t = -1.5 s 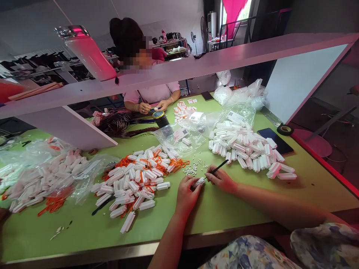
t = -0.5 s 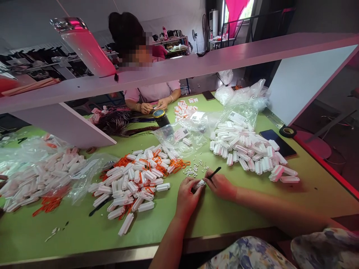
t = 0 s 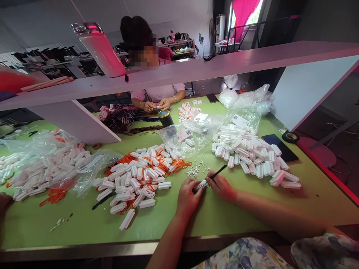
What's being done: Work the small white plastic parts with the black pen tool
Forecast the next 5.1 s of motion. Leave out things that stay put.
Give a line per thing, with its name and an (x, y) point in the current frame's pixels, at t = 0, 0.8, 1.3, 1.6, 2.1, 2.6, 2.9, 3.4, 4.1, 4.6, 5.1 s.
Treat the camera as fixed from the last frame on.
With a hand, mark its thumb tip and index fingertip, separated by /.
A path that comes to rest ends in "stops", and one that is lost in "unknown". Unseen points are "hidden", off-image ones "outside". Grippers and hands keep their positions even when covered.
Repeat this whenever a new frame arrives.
black pen tool: (218, 172) (213, 177) (218, 172) (218, 173) (212, 178) (217, 174) (214, 175) (218, 173) (216, 175) (211, 178) (223, 182)

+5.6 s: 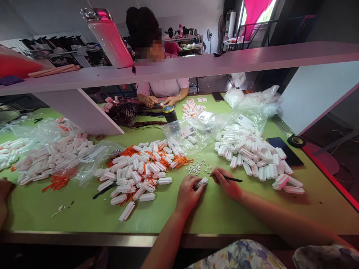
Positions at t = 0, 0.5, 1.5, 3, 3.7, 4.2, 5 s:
black pen tool: (229, 179) (225, 179) (225, 182) (220, 180) (220, 167) (217, 168) (212, 172)
right hand: (215, 171)/(211, 178) (212, 173)/(211, 184) (210, 175)/(209, 186) (204, 176)/(208, 182) (209, 171)/(207, 174) (207, 174)/(206, 176) (205, 175)/(205, 179)

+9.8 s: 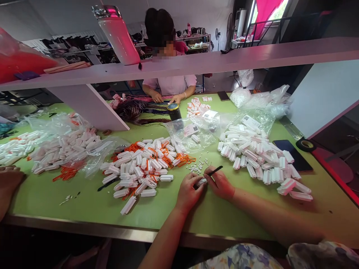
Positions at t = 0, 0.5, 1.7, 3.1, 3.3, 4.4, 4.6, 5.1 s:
black pen tool: (214, 171) (208, 173) (214, 169) (214, 170) (216, 170) (216, 169) (216, 169) (207, 173)

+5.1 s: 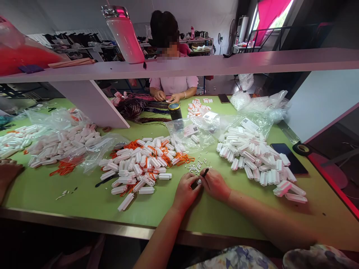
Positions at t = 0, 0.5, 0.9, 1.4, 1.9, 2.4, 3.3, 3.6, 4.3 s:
black pen tool: (205, 173) (214, 170) (207, 173) (213, 172) (204, 176) (213, 172) (213, 172) (210, 174) (206, 175)

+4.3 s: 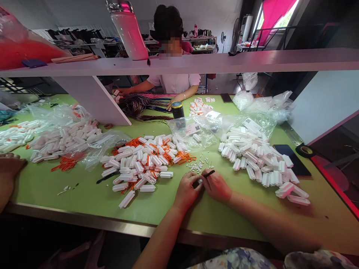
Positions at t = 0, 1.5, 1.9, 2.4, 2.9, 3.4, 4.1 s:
black pen tool: (208, 175) (209, 174) (215, 171) (210, 175) (213, 173) (206, 173) (221, 175)
right hand: (201, 177)/(201, 180) (202, 176)/(202, 180) (205, 175)/(203, 179) (202, 177)/(201, 181) (204, 177)/(202, 180) (200, 177)/(200, 180) (208, 173)/(205, 176)

